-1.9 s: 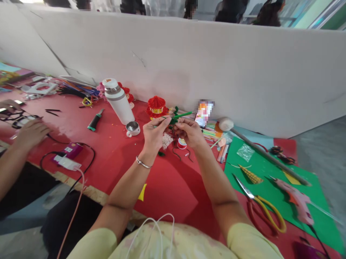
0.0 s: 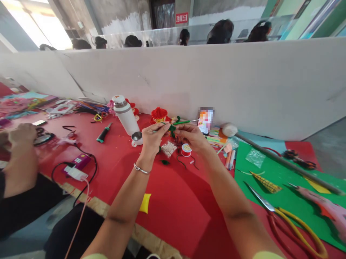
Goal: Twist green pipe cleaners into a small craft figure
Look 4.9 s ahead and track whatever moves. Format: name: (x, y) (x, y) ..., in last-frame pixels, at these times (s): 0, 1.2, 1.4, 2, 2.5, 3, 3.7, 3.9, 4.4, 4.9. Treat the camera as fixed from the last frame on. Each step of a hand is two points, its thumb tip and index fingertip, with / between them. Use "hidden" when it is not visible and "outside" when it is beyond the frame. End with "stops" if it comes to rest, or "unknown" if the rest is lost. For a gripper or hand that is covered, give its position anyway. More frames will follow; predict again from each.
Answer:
green-handled crochet hook: (183, 122) (183, 125) (183, 125) (185, 125) (185, 124) (186, 123) (188, 122) (189, 121) (195, 119) (187, 127)
right hand: (174, 131)/(174, 129) (177, 132)/(175, 123) (176, 132)/(175, 121) (176, 134)/(175, 123) (182, 122)/(177, 124) (183, 121)/(179, 121) (186, 118)/(182, 121) (188, 116)/(184, 120) (192, 115)/(188, 120) (172, 127)/(173, 130)

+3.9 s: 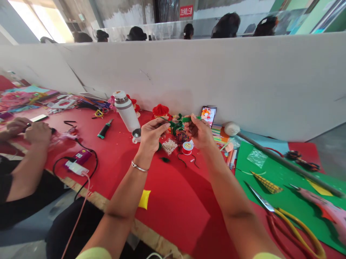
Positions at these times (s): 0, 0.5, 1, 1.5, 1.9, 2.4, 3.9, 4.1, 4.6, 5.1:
green-handled crochet hook: (192, 119) (198, 117) (190, 126) (193, 124) (190, 126) (195, 124) (195, 128) (195, 128) (196, 129) (199, 128)
left hand: (171, 124)/(168, 118) (170, 124)/(168, 119) (173, 124)/(170, 119) (157, 113)/(159, 113) (157, 112)/(149, 104) (157, 113)/(157, 127) (152, 116)/(151, 113) (148, 115)/(145, 111) (175, 133)/(179, 121) (167, 123)/(171, 119)
right hand: (191, 114)/(186, 118) (195, 113)/(191, 118) (174, 125)/(175, 128) (179, 124)/(182, 130) (178, 127)/(179, 131) (181, 125)/(183, 129) (182, 133)/(183, 136) (182, 134)/(183, 136) (182, 135)/(184, 138) (184, 132)/(185, 135)

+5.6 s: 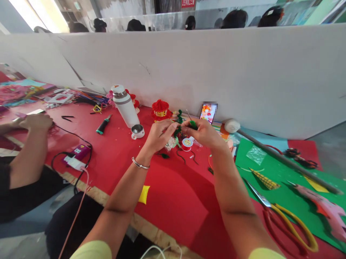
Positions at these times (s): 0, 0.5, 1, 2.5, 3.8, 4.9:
green-handled crochet hook: (193, 124) (196, 123) (194, 123) (200, 118) (201, 117) (198, 120)
small dark green craft piece: (178, 130) (179, 128) (177, 128) (179, 124) stops
left hand: (177, 125)/(179, 131) (181, 128)/(178, 129) (178, 124)/(175, 126) (179, 127)/(177, 123) (178, 125)/(176, 120) (177, 123)/(175, 120)
right hand: (180, 129)/(182, 132) (179, 127)/(181, 128) (180, 129)/(180, 131) (192, 108)/(183, 119) (203, 105)/(189, 115) (189, 110)/(187, 116)

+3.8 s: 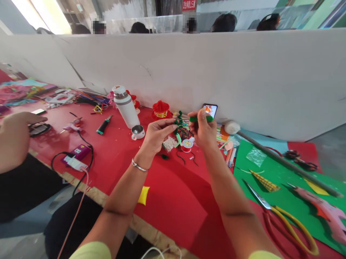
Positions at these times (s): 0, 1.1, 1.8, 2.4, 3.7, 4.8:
green-handled crochet hook: (201, 119) (199, 121) (198, 121) (202, 117) (204, 119) (211, 117)
small dark green craft piece: (179, 124) (178, 124) (178, 122) (181, 117) stops
left hand: (179, 126)/(176, 121) (177, 124)/(175, 121) (178, 121)/(175, 125) (175, 112)/(180, 113) (181, 117)/(174, 103) (180, 117)/(168, 98)
right hand: (203, 107)/(189, 116) (190, 112)/(187, 118) (188, 113)/(186, 118) (197, 108)/(193, 115) (195, 109)/(193, 115) (214, 105)/(200, 121)

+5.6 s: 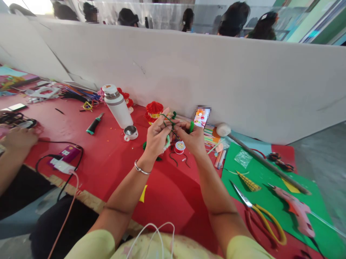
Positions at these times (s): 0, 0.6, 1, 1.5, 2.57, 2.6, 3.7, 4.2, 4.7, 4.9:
green-handled crochet hook: (191, 127) (191, 125) (190, 126) (188, 127) (203, 126) (202, 126) (193, 128) stops
left hand: (174, 126)/(170, 107) (173, 123)/(164, 105) (173, 123)/(164, 106) (170, 120)/(157, 103) (171, 123)/(159, 104) (171, 123)/(159, 104) (170, 121)/(159, 104) (172, 124)/(159, 103) stops
right hand: (174, 126)/(173, 129) (174, 126)/(176, 131) (171, 128)/(175, 132) (171, 130)/(174, 132) (212, 118)/(191, 122) (209, 118)/(190, 123) (192, 124)/(180, 125) (192, 125)/(181, 122) (193, 124)/(182, 125) (192, 125)/(181, 125)

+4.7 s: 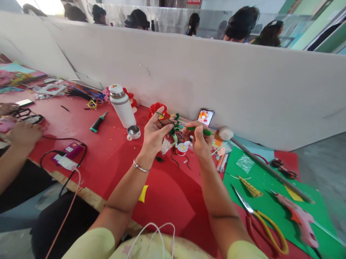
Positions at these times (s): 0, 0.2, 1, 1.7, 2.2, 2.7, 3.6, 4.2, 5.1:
green-handled crochet hook: (199, 130) (198, 131) (195, 137) (199, 133) (192, 135) (190, 132) (191, 132) (197, 136) (191, 136)
small dark green craft piece: (174, 129) (174, 129) (171, 127) (169, 123) (168, 129) (174, 128) stops
left hand: (175, 124)/(161, 103) (176, 124)/(162, 103) (173, 124)/(163, 104) (172, 126)/(157, 102) (174, 133)/(171, 106) (180, 132)/(165, 103) (174, 123)/(161, 104) (171, 122)/(162, 106) (172, 123)/(163, 106)
right hand: (198, 127)/(186, 127) (196, 127)/(185, 127) (185, 135)/(181, 128) (191, 131)/(188, 123) (180, 130)/(177, 125) (179, 128)/(179, 131) (181, 126)/(176, 128) (185, 130)/(182, 130) (179, 131)/(176, 128)

